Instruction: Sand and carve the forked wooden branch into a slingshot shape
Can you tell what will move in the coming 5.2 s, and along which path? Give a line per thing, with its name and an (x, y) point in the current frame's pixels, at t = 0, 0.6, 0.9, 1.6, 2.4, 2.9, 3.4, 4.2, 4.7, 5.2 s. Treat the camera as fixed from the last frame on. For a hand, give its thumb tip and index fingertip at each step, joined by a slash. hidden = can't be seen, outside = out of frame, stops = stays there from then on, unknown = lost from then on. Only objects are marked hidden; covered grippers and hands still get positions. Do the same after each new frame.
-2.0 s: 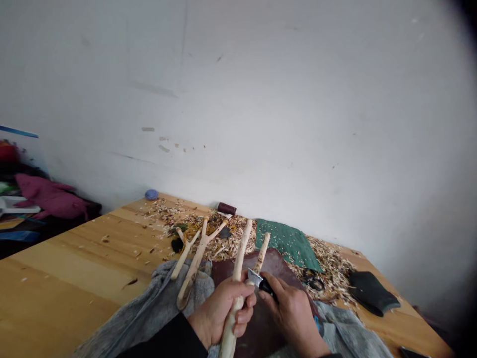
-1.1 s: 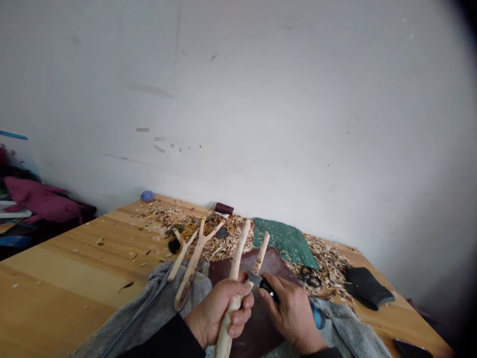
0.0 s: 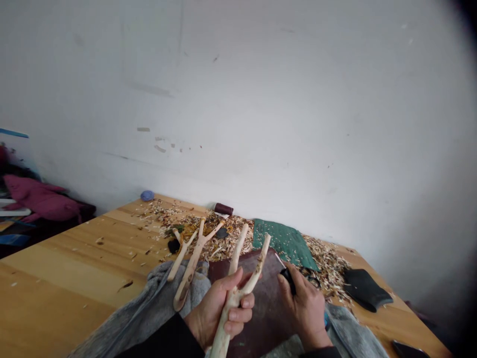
black and blue utility knife: (294, 287) (280, 294) (302, 284) (278, 295) (278, 297) (283, 294) (287, 287) (279, 294) (276, 300) (301, 286)
left hand: (244, 269)/(253, 282) (250, 286)/(246, 287) (250, 287)/(258, 281) (255, 295)/(251, 297) (246, 290)/(252, 283) (249, 296)/(252, 286) (247, 288)/(254, 278) (254, 298)/(250, 297) (258, 296)/(250, 299) (258, 299)/(252, 297)
right hand: (281, 278)/(282, 264) (261, 287)/(263, 273) (288, 273)/(291, 263) (260, 288)/(262, 276) (263, 290)/(261, 276) (264, 291)/(265, 274) (276, 279)/(276, 268) (266, 279)/(268, 272) (257, 288)/(257, 282) (287, 270)/(288, 268)

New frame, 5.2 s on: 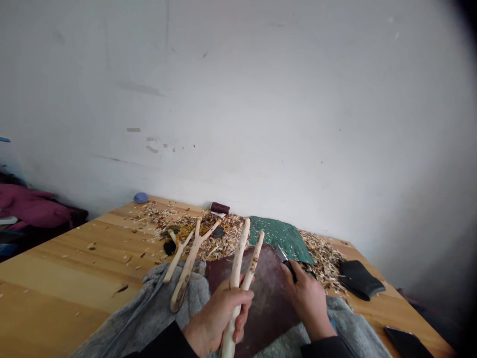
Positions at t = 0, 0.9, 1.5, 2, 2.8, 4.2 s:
black and blue utility knife: (297, 280) (296, 279) (275, 293) (289, 280) (276, 288) (295, 286)
left hand: (255, 296)/(249, 294) (246, 285)/(256, 282) (246, 289)/(244, 285) (245, 285)/(253, 274) (246, 280)/(243, 290) (225, 255)/(248, 267)
right hand: (283, 266)/(284, 264) (282, 265)/(285, 262) (257, 285)/(256, 272) (279, 271)/(279, 260) (258, 283)/(260, 267) (299, 264)/(285, 259)

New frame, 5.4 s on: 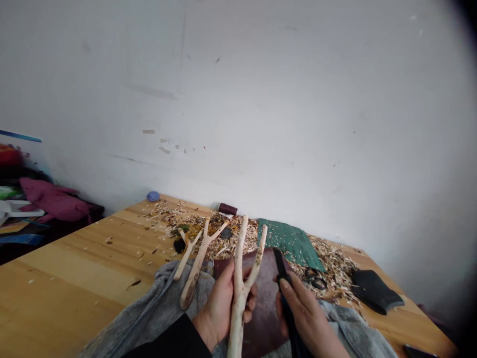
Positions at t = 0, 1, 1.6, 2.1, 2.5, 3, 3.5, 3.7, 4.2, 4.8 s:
large forked wooden branch: (241, 290) (246, 295) (248, 297) (254, 297) (244, 295) (242, 293) (252, 297) (256, 298) (241, 293) (243, 292)
black and blue utility knife: (287, 298) (277, 301) (274, 304) (274, 304) (276, 300) (277, 299) (272, 301) (271, 301) (275, 295) (278, 297)
left hand: (235, 259)/(255, 274) (265, 307)/(261, 300) (263, 320)/(261, 302) (264, 325)/(268, 308) (258, 315)/(257, 297) (254, 308)/(259, 288) unknown
right hand: (283, 283)/(278, 284) (268, 287)/(261, 283) (266, 286)/(257, 292) (266, 288)/(260, 289) (268, 293)/(263, 286) (269, 293)/(262, 278) (268, 295)/(262, 292) (269, 299)/(266, 289) (281, 301)/(265, 277) (272, 294)/(264, 277)

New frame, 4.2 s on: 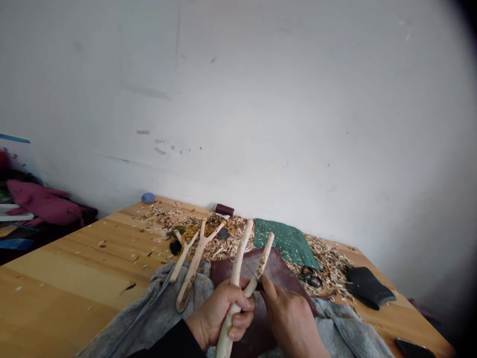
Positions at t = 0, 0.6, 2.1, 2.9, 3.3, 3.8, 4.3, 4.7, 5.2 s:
large forked wooden branch: (236, 293) (239, 292) (239, 292) (245, 298) stops
black and blue utility knife: (271, 294) (273, 296) (268, 294) (266, 302) (274, 297) (280, 292) (273, 295) stops
left hand: (246, 309)/(252, 293) (250, 310)/(254, 287) (251, 309)/(247, 292) (258, 314)/(254, 299) (255, 310)/(254, 299) (254, 307)/(253, 293) (255, 308)/(257, 291) (256, 308)/(257, 292) (253, 323)/(262, 301)
right hand: (276, 300)/(261, 277) (268, 294)/(260, 277) (276, 299)/(261, 274) (274, 299)/(262, 283) (272, 292)/(264, 279) (271, 282)/(271, 284) (270, 289)/(268, 297) (269, 291)/(267, 298) (267, 287)/(260, 297)

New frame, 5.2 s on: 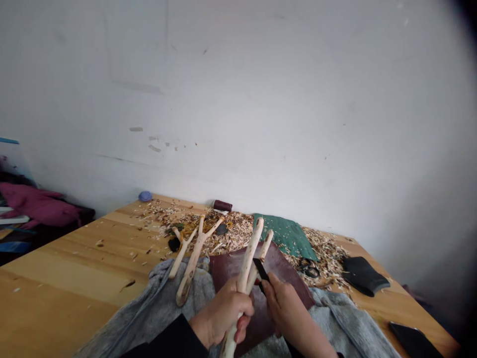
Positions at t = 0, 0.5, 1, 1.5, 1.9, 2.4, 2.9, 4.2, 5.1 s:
black and blue utility knife: (271, 288) (277, 284) (272, 287) (272, 288) (270, 300) (274, 293) (269, 294) (269, 284) (268, 285)
left hand: (251, 315)/(259, 294) (253, 312)/(255, 295) (255, 309)/(253, 293) (255, 319)/(257, 301) (252, 310)/(255, 294) (249, 298)/(245, 288) (257, 308)/(253, 297) (257, 300)/(253, 291) (257, 295)/(256, 284)
right hand: (264, 280)/(258, 289) (269, 275)/(266, 288) (268, 283)/(267, 291) (265, 279)/(260, 286) (261, 289)/(253, 292) (276, 291)/(261, 272) (275, 290)/(262, 273) (270, 288)/(265, 282) (269, 287)/(264, 288)

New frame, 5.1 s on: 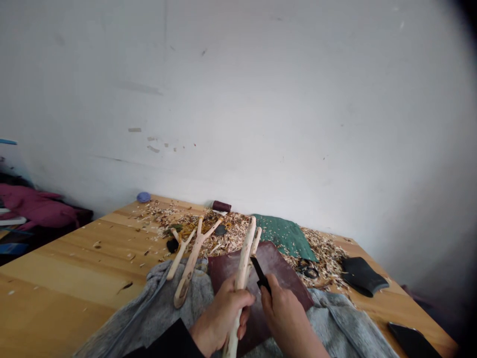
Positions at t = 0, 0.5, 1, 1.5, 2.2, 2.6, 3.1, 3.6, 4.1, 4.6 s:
black and blue utility knife: (266, 286) (265, 288) (266, 294) (264, 286) (263, 289) (264, 290) (271, 303) (264, 287) (264, 288) (269, 302)
left hand: (255, 297)/(254, 285) (253, 307)/(255, 290) (253, 314)/(254, 298) (248, 298)/(250, 274) (254, 309)/(257, 290) (254, 313)/(254, 297) (248, 309)/(251, 291) (249, 301)/(250, 285) (253, 311)/(259, 293) (254, 321)/(254, 307)
right hand: (267, 288)/(262, 289) (266, 291)/(261, 292) (259, 286)/(255, 293) (262, 287)/(258, 292) (263, 290)/(259, 294) (261, 285)/(255, 291) (259, 283)/(254, 292) (263, 287)/(260, 293) (263, 290)/(260, 294) (258, 284)/(253, 294)

